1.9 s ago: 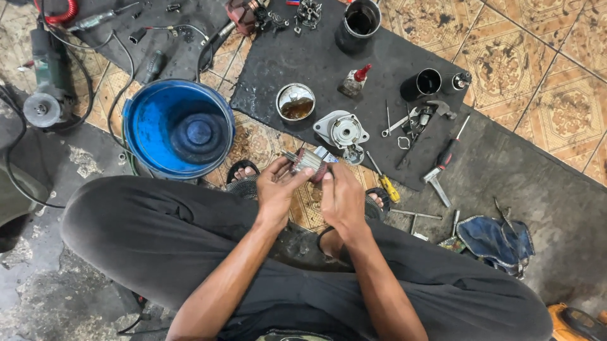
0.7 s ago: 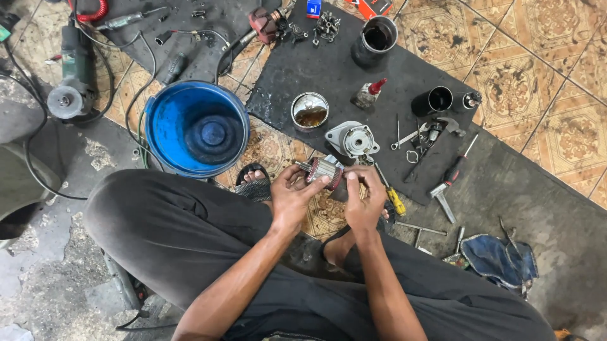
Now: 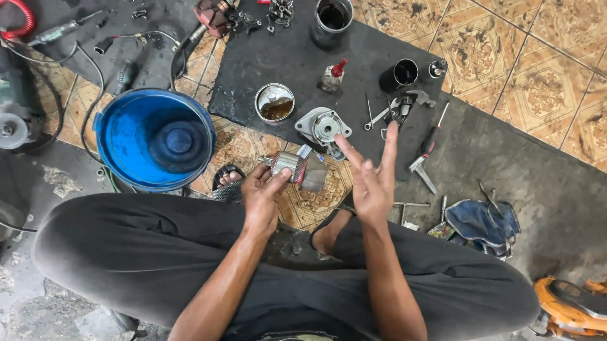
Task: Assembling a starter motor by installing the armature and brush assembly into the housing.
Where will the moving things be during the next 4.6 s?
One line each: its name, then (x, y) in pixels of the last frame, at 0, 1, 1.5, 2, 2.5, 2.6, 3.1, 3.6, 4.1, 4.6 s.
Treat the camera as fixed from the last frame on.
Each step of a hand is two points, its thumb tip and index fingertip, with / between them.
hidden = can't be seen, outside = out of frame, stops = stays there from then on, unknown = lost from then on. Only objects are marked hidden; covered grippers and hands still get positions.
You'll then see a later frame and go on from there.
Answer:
starter motor armature: (288, 167) (304, 184) (299, 193) (325, 193) stops
stained blue rag: (481, 225) (481, 225) (475, 249) (496, 239) (515, 226) (509, 225) (499, 225) (486, 221) (477, 214) (445, 207)
left hand: (290, 169)/(278, 160) (310, 191)/(296, 176) (303, 203)/(288, 192) (438, 234)/(453, 217) (464, 233)/(474, 232) (459, 231)/(459, 231) (464, 237)/(461, 235) (457, 192)/(461, 192) (477, 188)/(468, 180) (369, 199)/(383, 184)
right hand: (364, 164)/(394, 126) (527, 293)/(533, 288) (444, 241)/(457, 245) (465, 240)/(450, 225) (527, 263)/(508, 217) (518, 263)/(497, 216) (506, 275)/(471, 225) (533, 264)/(522, 212) (467, 214)/(486, 206) (373, 201)/(384, 174)

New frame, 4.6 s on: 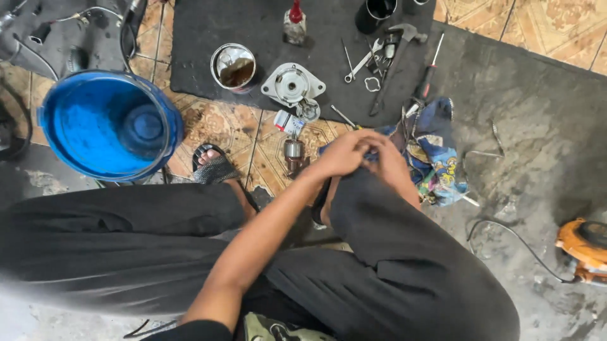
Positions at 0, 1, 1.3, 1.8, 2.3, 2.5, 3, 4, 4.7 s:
starter motor armature: (294, 154) (275, 153) (261, 170) (252, 217) (231, 204) (234, 206) (246, 215) (227, 230) (236, 255)
stained blue rag: (429, 156) (438, 178) stops
small gray sandpaper piece: (300, 177) (300, 177) (307, 160) (301, 160) (284, 159) (286, 175) (264, 201) (268, 224) hidden
left hand: (349, 158)/(364, 139) (284, 148)/(283, 148) (262, 189)/(255, 168) (264, 212)/(275, 210) (254, 207)/(254, 210) (255, 209)/(254, 212) (263, 219)/(262, 219) (263, 237)/(266, 221) (266, 272)/(266, 259)
right hand: (363, 158)/(371, 127) (346, 160)/(346, 150) (308, 173)/(309, 151) (301, 173)/(305, 171) (304, 182)/(297, 144) (303, 174)/(301, 158) (274, 199)/(260, 196) (246, 216)/(254, 211) (266, 232)/(272, 237)

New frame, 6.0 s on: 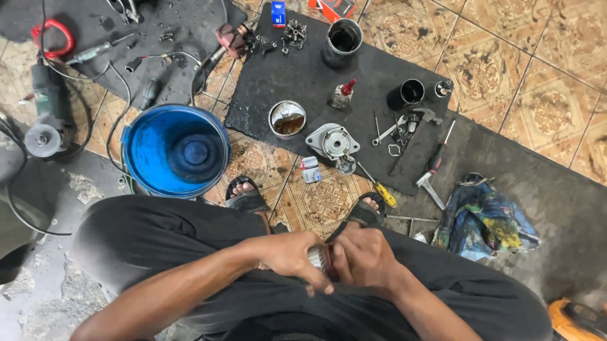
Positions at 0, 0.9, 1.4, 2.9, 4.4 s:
starter motor armature: (318, 259) (328, 226) (323, 241) (321, 228) (316, 243)
left hand: (328, 292)/(318, 285) (320, 240)/(316, 213) (319, 269)/(318, 259) (323, 249)/(313, 212) (321, 236)/(316, 233)
right hand: (334, 245)/(339, 254) (343, 207)/(346, 229) (344, 221)/(345, 236) (339, 203)/(342, 230) (342, 213)/(340, 239)

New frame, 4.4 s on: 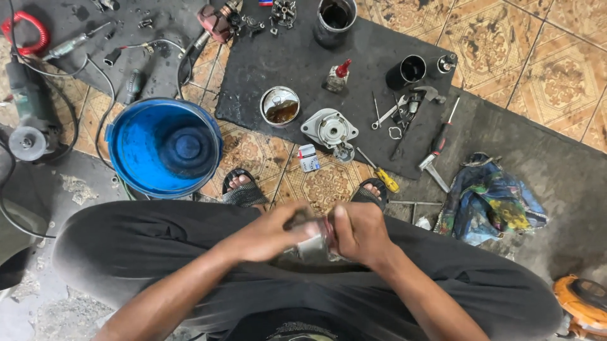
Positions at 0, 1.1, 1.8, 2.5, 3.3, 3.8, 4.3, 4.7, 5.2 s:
starter motor armature: (312, 237) (311, 235) (318, 236) (316, 236) (331, 242) (320, 229) (316, 241) (320, 248) (323, 236)
left hand: (317, 231)/(313, 226) (316, 261)/(302, 222) (325, 259)/(308, 222) (332, 266)/(309, 226) (329, 233)/(327, 225) (322, 252)/(315, 211) (328, 272)/(293, 254) (325, 272)/(326, 259) (337, 267)/(315, 219)
right hand: (339, 206)/(337, 233) (331, 209)/(336, 237) (339, 209)/(342, 239) (339, 208)/(340, 236) (363, 215)/(336, 228) (348, 199)/(336, 225) (344, 214)/(348, 241) (350, 227)/(338, 241) (352, 207)/(350, 239)

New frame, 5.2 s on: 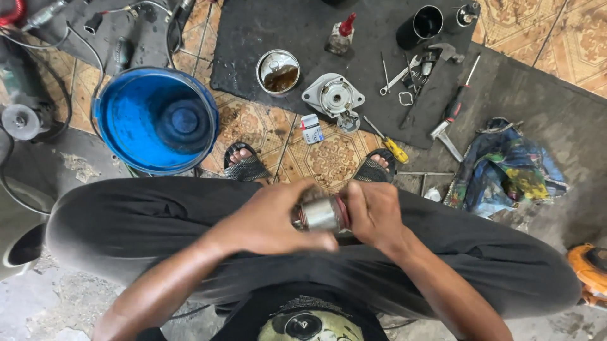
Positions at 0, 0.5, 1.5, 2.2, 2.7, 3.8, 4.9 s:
starter motor armature: (322, 214) (321, 200) (310, 224) (324, 219) (324, 222) (315, 202) (321, 211)
left hand: (337, 246)/(316, 196) (312, 218)/(305, 188) (320, 225)/(315, 249) (332, 247)/(325, 236) (331, 230)/(337, 233) (324, 226)/(314, 193) (327, 239)/(320, 195)
right hand: (351, 183)/(351, 216) (335, 174)/(344, 201) (339, 211)/(336, 215) (360, 203)/(346, 206) (359, 206)/(346, 214) (344, 195)/(332, 185) (345, 178)/(356, 194)

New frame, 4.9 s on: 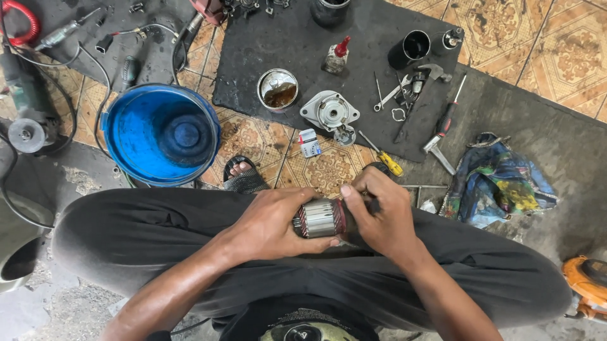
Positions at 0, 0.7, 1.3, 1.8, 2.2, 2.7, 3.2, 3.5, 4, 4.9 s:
starter motor armature: (320, 218) (321, 221) (322, 218) (315, 234) (325, 208) (319, 230) (307, 272) (317, 235) (305, 237) (310, 242)
left hand: (327, 245)/(318, 203) (329, 246)/(322, 215) (323, 236)/(314, 198) (318, 245)/(316, 254) (337, 247)/(327, 188) (340, 256)/(313, 242) (319, 288)/(305, 301) (331, 262)/(302, 229) (308, 256)/(288, 228) (305, 221)/(310, 223)
right hand: (343, 185)/(353, 201) (355, 201)/(351, 220) (337, 193)/(341, 222) (342, 209)/(341, 224) (353, 176)/(349, 211) (339, 206)/(343, 230) (332, 248)/(329, 251) (325, 210)/(333, 229) (318, 213)/(324, 231) (331, 202)/(343, 232)

